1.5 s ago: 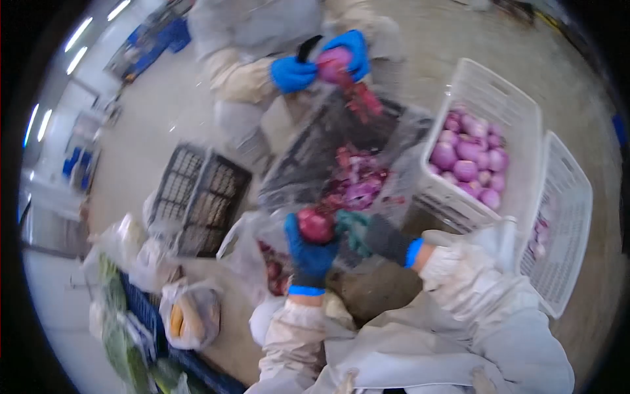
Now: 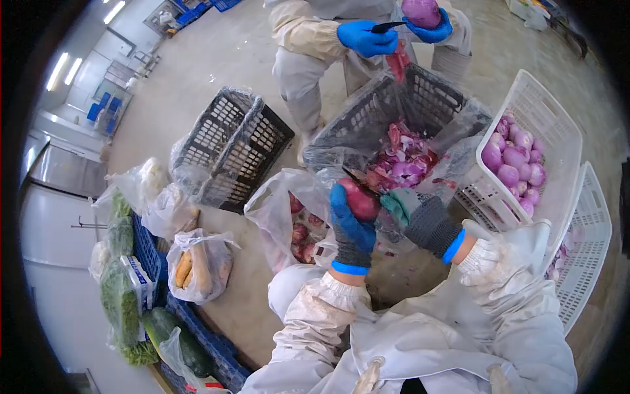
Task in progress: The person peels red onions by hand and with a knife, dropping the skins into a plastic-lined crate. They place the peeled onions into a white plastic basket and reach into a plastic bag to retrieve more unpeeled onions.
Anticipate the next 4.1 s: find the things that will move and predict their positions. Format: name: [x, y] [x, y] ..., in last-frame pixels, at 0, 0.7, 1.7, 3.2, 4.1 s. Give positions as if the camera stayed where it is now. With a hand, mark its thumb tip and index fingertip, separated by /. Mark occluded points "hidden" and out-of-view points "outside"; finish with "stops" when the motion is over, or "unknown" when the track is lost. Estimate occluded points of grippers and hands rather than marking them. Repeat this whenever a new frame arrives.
large red onion: [358, 200] [365, 193] [367, 183] [354, 194] [368, 185]
dark-bladed knife with wooden handle: [372, 191] [409, 173] [397, 166] [377, 189] [407, 169]
left hand: [331, 188]/[348, 179] [328, 180]/[359, 164] [347, 179]/[363, 164] [320, 184]/[347, 168] [336, 182]/[358, 165]
right hand: [391, 211]/[386, 196] [404, 185]/[394, 173] [391, 190]/[387, 170] [389, 201]/[388, 168] [405, 176]/[398, 167]

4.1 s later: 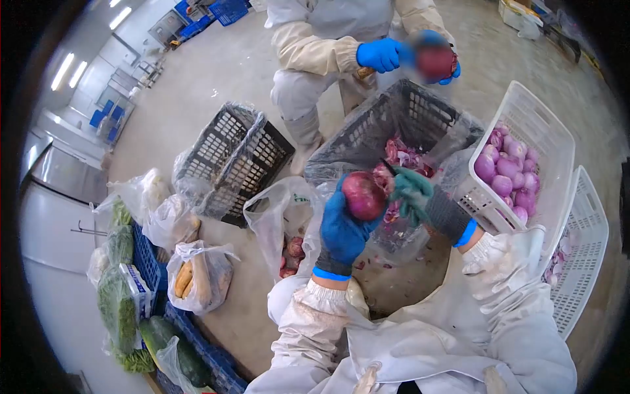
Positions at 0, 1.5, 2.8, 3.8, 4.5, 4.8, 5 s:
large red onion: [364, 196] [337, 191] [341, 193] [359, 198] [355, 196] [361, 200] [354, 197]
dark-bladed knife with wooden handle: [401, 180] [376, 209] [374, 205] hidden hidden hidden hidden
left hand: [335, 193]/[355, 178] [329, 192]/[308, 172] [333, 191]/[313, 177] [357, 199]/[336, 174] [329, 193]/[349, 180] [335, 196]/[357, 183] [320, 194]/[361, 178]
right hand: [399, 187]/[393, 179] [388, 220]/[381, 198] [389, 214]/[380, 192] [400, 180]/[392, 165] [392, 178]/[396, 150] [409, 169]/[411, 142] [411, 180]/[424, 154]

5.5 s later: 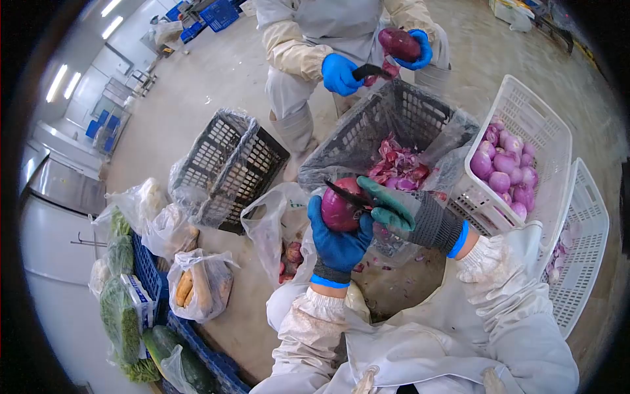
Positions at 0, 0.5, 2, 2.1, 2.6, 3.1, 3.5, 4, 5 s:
large red onion: [345, 205] [352, 207] [353, 214] [354, 212] [366, 211] [368, 198] [358, 201] [344, 201] [353, 202]
dark-bladed knife with wooden handle: [365, 206] [385, 195] [372, 204] [372, 198] [388, 190] [402, 183] hidden hidden hidden
left hand: [310, 200]/[346, 185] [322, 198]/[359, 187] [321, 201]/[359, 191] [323, 199]/[360, 191] [339, 212]/[351, 187] [358, 209]/[341, 175] [366, 209]/[339, 182] [308, 205]/[343, 183] [363, 212]/[329, 179]
right hand: [374, 218]/[365, 183] [384, 200]/[375, 167] [386, 216]/[367, 189] [387, 211]/[368, 186] [398, 186]/[392, 170] [384, 192]/[376, 181] [378, 198]/[385, 184] [409, 176]/[420, 165] [379, 204]/[376, 176]

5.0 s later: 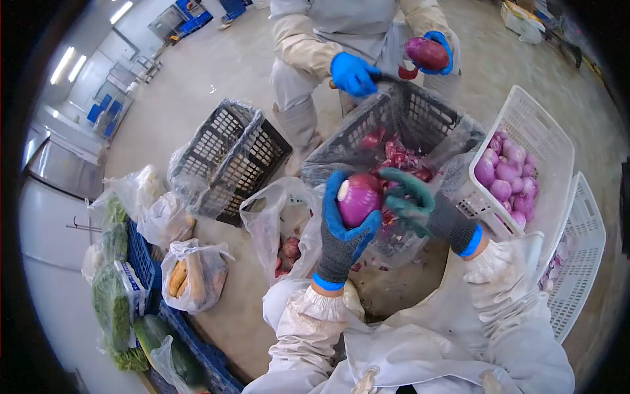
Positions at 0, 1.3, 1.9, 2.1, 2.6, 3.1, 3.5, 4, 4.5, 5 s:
large red onion: [360, 200] [344, 195] [347, 196] [347, 199] [371, 211] [365, 214] [336, 206] [372, 218] [346, 206] [349, 204]
dark-bladed knife with wooden handle: hidden [381, 215] [383, 212] [388, 201] [391, 201] [437, 152] [422, 155] hidden hidden hidden
left hand: [370, 210]/[336, 175] [352, 206]/[329, 178] [354, 208]/[329, 178] [355, 208]/[329, 181] [385, 229]/[357, 185] [348, 230]/[367, 189] [304, 200]/[354, 182] [342, 200]/[387, 196] [326, 201]/[360, 187] [316, 198]/[348, 183]
right hand: [388, 204]/[384, 175] [393, 227]/[384, 202] [395, 226]/[385, 202] [397, 216]/[393, 190] [390, 214]/[396, 199] [427, 164]/[436, 158] [412, 168]/[421, 136] [401, 184]/[405, 173] [414, 174]/[429, 145] [403, 186]/[397, 170]

